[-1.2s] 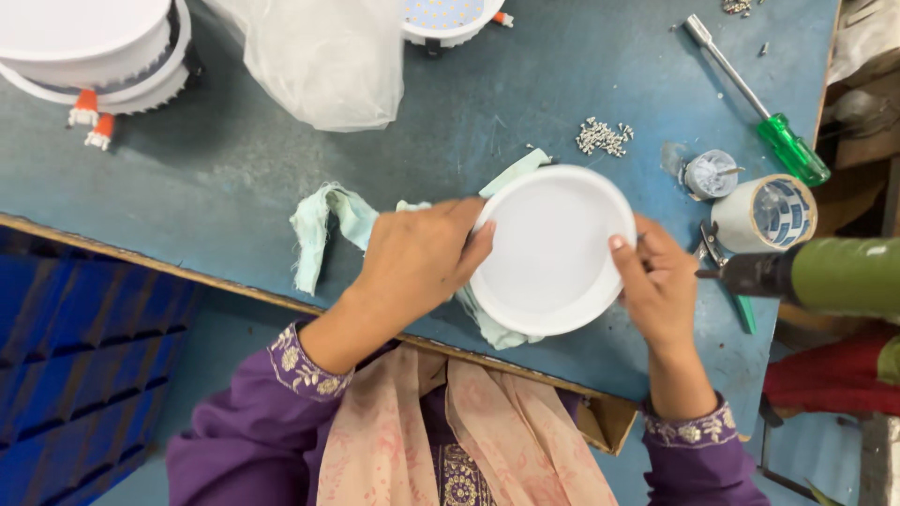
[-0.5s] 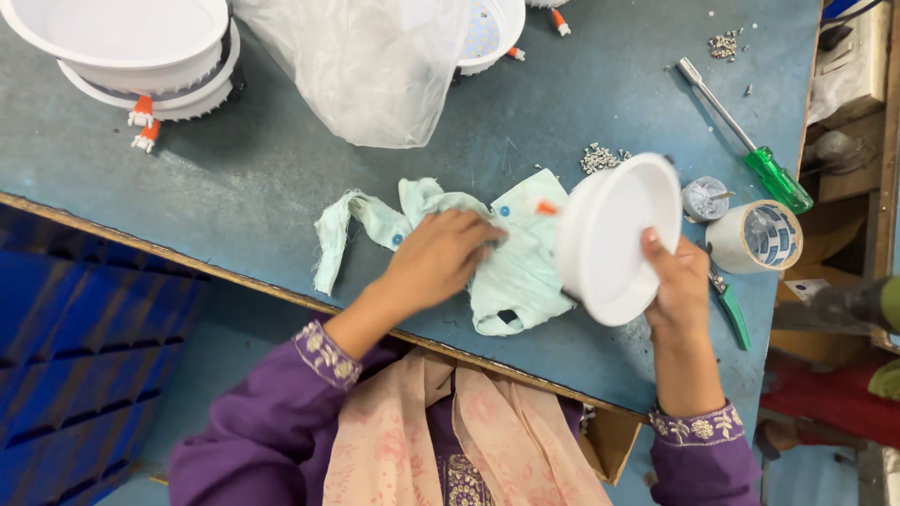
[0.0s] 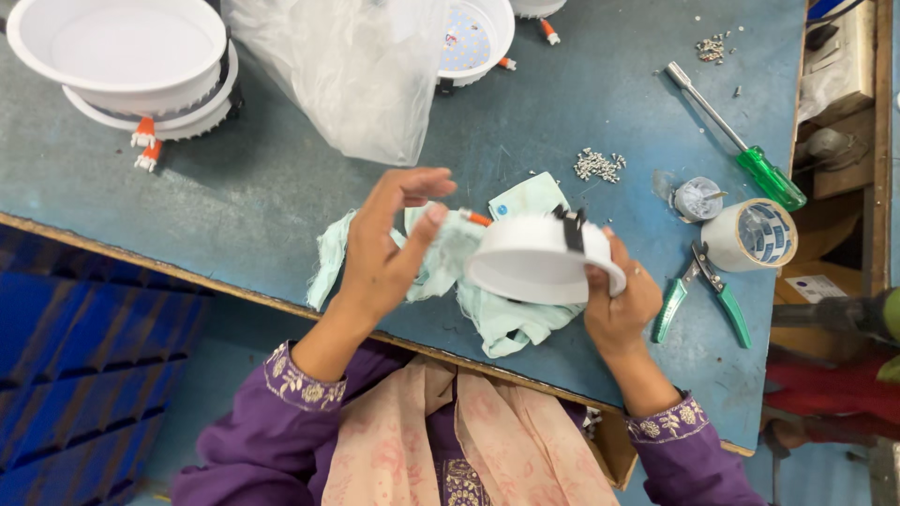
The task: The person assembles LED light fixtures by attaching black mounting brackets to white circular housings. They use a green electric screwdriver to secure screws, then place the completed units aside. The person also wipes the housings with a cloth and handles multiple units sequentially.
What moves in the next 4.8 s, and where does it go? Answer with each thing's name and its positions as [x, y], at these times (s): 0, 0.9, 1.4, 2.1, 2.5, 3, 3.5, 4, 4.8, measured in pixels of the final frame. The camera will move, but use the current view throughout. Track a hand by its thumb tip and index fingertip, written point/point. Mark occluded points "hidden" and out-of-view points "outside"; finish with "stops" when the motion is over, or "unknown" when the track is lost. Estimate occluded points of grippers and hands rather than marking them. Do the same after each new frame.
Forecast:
white round LED housing with black clips and orange connector: [544, 259] [556, 298] [559, 323] [546, 329] [548, 331] [549, 330] [543, 328] [533, 335] [530, 337]
left hand: [449, 215]/[450, 177] [543, 308]/[585, 259] [553, 320]/[593, 286] [531, 330]/[570, 297] [541, 328]/[579, 295] [552, 328]/[584, 295] [535, 337]/[592, 319] [533, 349]/[580, 293] [536, 354]/[580, 305]
right hand: [591, 258]/[611, 231] [554, 334]/[597, 280] [616, 298]/[610, 303] [580, 315]/[589, 321] [577, 321]/[593, 324] [588, 319]/[600, 318] [572, 325]/[614, 300] [560, 334]/[601, 312] [597, 265]/[590, 263]

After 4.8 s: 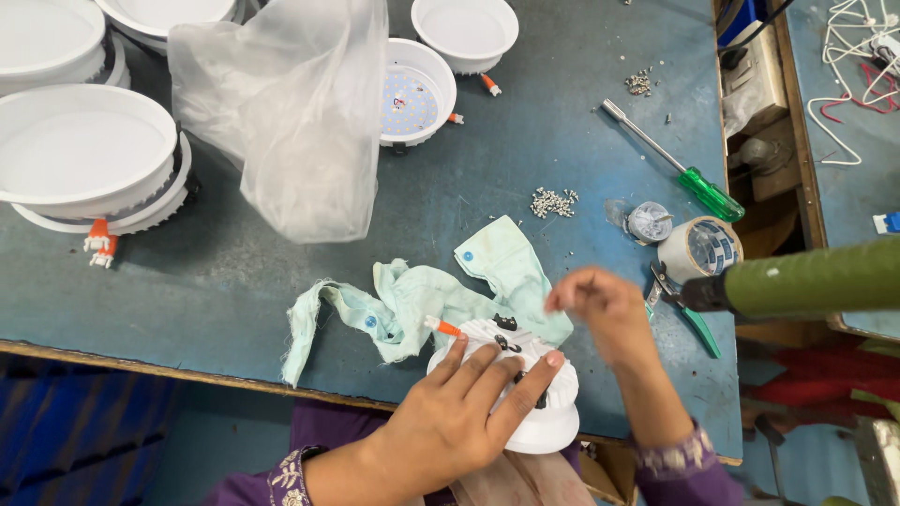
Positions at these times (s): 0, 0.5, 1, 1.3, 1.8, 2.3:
white round LED housing with black clips and orange connector: [509, 385] [515, 383] [516, 375] [517, 373] [525, 367] [526, 364]
left hand: [518, 400]/[551, 349] [515, 394]/[546, 340] [511, 382]/[550, 326] [516, 376]/[552, 316] [529, 372]/[558, 308] [530, 372]/[558, 306]
right hand: [567, 295]/[560, 294] [525, 223]/[523, 214] [581, 268]/[581, 261] [571, 377]/[583, 371] [567, 377]/[557, 366] [562, 381]/[558, 361]

